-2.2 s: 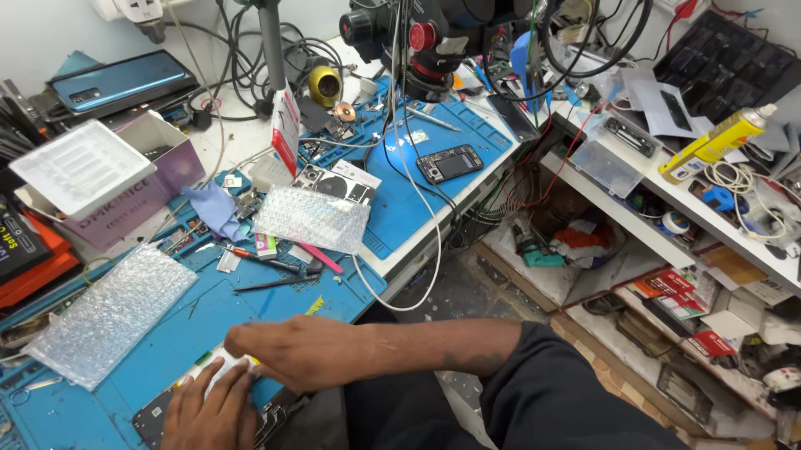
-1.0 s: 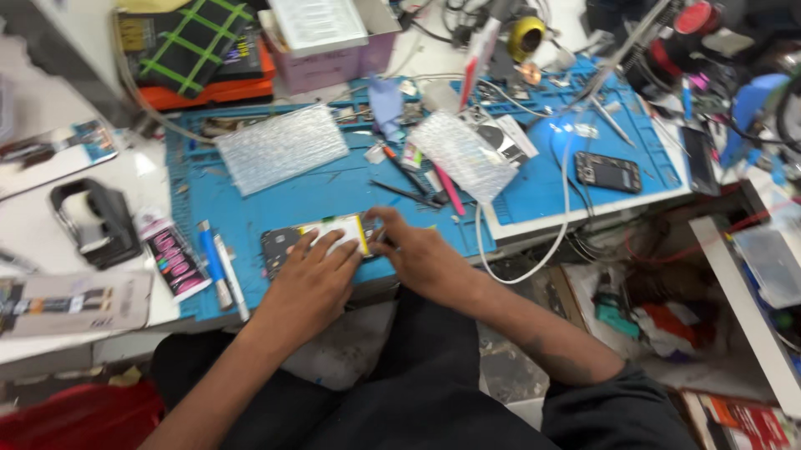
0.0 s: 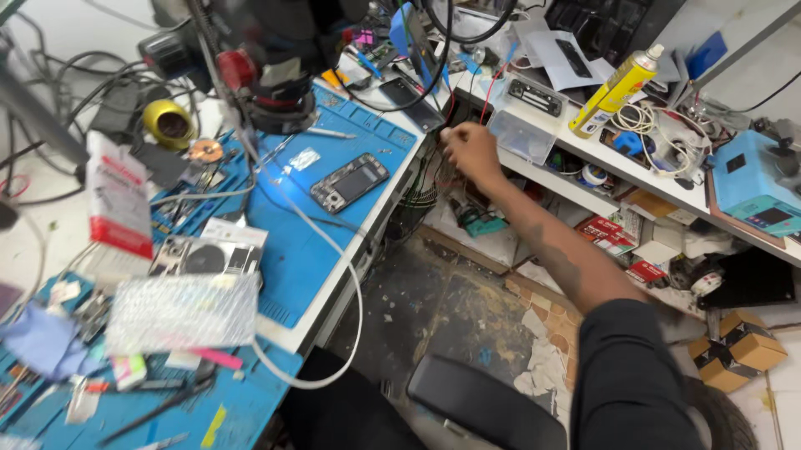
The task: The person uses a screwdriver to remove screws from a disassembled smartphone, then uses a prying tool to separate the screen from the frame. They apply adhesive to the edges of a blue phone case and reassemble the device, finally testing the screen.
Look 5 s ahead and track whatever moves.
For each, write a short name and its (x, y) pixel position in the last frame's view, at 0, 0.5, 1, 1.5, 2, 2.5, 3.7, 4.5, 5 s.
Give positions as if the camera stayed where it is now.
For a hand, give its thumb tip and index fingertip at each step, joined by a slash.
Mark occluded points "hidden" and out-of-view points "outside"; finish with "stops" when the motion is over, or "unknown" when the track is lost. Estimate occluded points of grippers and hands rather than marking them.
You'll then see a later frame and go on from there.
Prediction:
blue phone back cover with black inside: (412, 104) (417, 103) (463, 149) (265, 422) outside outside outside outside outside
right hand: (424, 126)/(427, 134) (428, 91)/(429, 99) (492, 160)/(494, 159) (316, 373)/(313, 372) outside outside outside outside outside

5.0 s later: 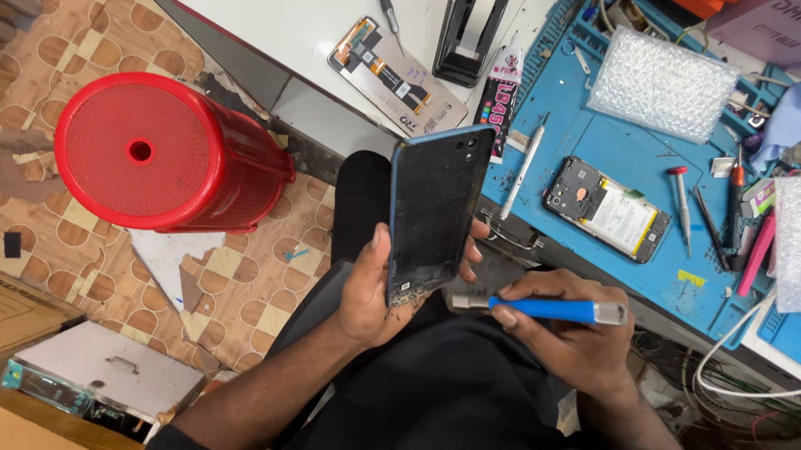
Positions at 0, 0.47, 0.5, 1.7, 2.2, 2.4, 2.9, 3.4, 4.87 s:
blue phone back cover with black inside: (436, 212) (465, 223) (464, 222) (435, 228) (418, 219) (424, 221) (420, 221) (436, 252) (381, 214)
blue-handled cleaning brush: (541, 309) (494, 299) (494, 290) (465, 323) (464, 322) (464, 323) (461, 326) (685, 294) (639, 239)
left hand: (375, 222)/(462, 212) (397, 291)/(464, 214) (395, 292)/(462, 213) (380, 318)/(428, 198) (376, 311)/(422, 194) (370, 314)/(420, 202) (366, 305)/(421, 207) (332, 236)/(463, 225) (333, 217)/(396, 182)
right hand: (503, 309)/(515, 293) (444, 299)/(460, 291) (445, 295)/(461, 288) (421, 305)/(438, 299) (419, 303)/(436, 299) (421, 300)/(435, 298) (424, 303)/(442, 299) (686, 293)/(673, 275) (613, 238)/(610, 221)

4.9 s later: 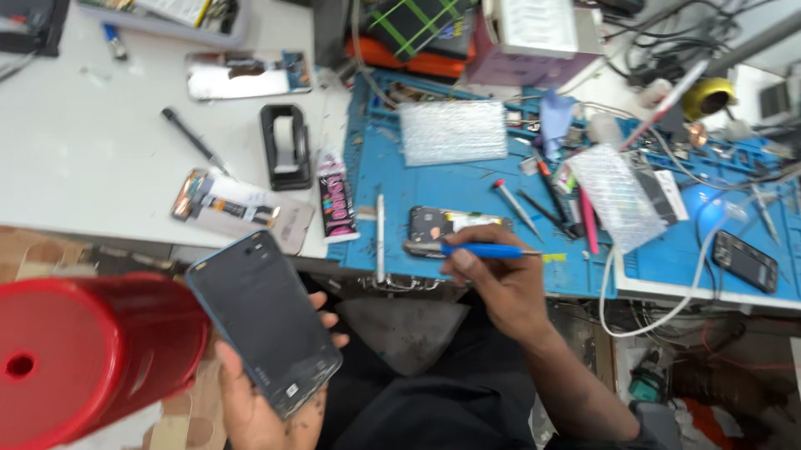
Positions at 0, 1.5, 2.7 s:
blue phone back cover with black inside: (265, 323) hidden (350, 324)
blue-handled cleaning brush: (473, 250) (589, 300) (386, 394)
left hand: (213, 348)/(272, 287) (345, 236)/(377, 233) (306, 321)/(372, 307)
right hand: (458, 257)/(452, 243) (574, 299)/(560, 296) (366, 403)/(353, 385)

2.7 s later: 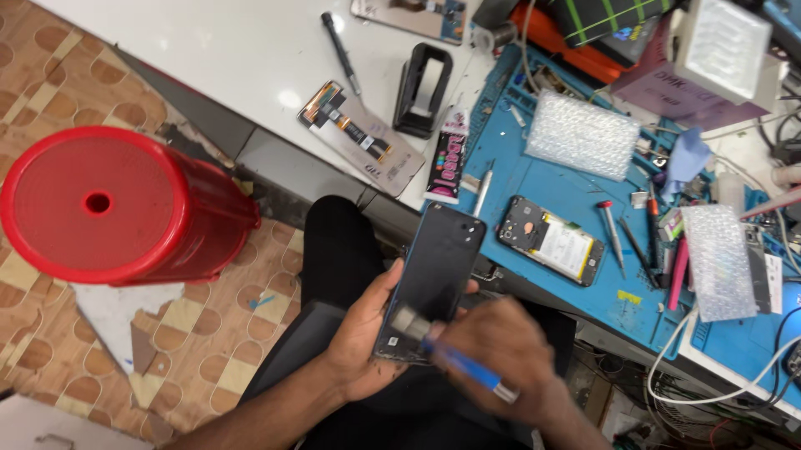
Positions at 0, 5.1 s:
blue phone back cover with black inside: (432, 281) (615, 262)
left hand: (393, 263)/(457, 275) (598, 267)/(621, 237)

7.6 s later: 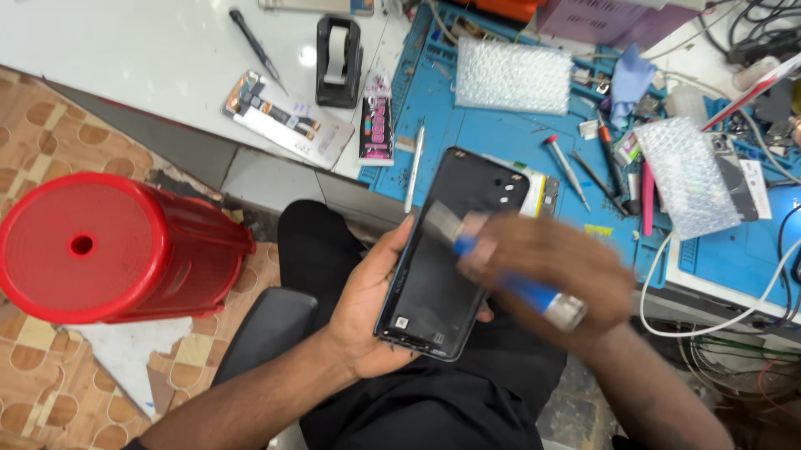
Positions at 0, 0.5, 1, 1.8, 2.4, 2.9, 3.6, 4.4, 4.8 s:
blue phone back cover with black inside: (451, 254) (454, 261) (438, 246) (458, 232) (454, 226) (459, 242) (459, 227) (441, 220) (441, 232)
blue-handled cleaning brush: (507, 269) (517, 241) (541, 230) (535, 251) (518, 336) (655, 277) (539, 330) (507, 328) (464, 358)
left hand: (403, 224)/(462, 251) (408, 222)/(477, 229) (395, 236)/(441, 192) (427, 240)/(458, 192) (418, 240)/(458, 186) (413, 245)/(468, 200) (415, 243)/(463, 194) (381, 228)/(443, 195) (395, 211)/(464, 217)
right hand: (461, 276)/(473, 263) (498, 217)/(522, 205) (506, 221)/(526, 206) (492, 259)/(499, 237) (480, 327)/(488, 306) (608, 256)/(641, 247) (496, 310)/(509, 293) (454, 326)/(466, 308) (451, 373)/(421, 335)

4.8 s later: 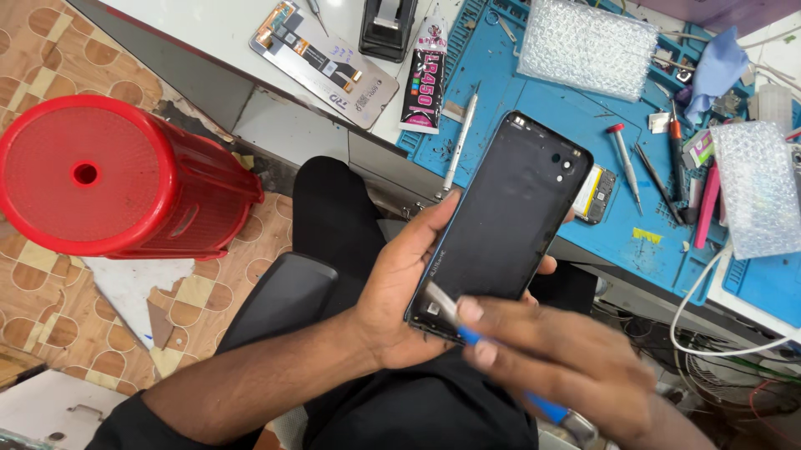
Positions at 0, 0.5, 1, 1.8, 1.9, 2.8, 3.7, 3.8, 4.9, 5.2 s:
blue phone back cover with black inside: (499, 228) (499, 245) (493, 243) (281, 225) (266, 211) (369, 233) (667, 180) (747, 151) (632, 223) (674, 162)
blue-handled cleaning brush: (507, 369) (524, 332) (528, 325) outside outside outside outside outside hidden hidden
left hand: (448, 195)/(530, 214) (450, 209)/(523, 236) (450, 206)/(522, 231) (218, 200)/(298, 167) (204, 202)/(275, 166) (353, 217)/(392, 179) (479, 285)/(472, 256) (473, 276)/(458, 279) (578, 231)/(573, 160) (568, 248)/(581, 175)
right hand: (497, 389)/(474, 348) (497, 294)/(516, 291) (525, 291)/(546, 280) outside outside (414, 348)/(399, 247) (727, 242)/(639, 187) outside/(714, 151) (712, 247)/(645, 215) (736, 197)/(663, 171)

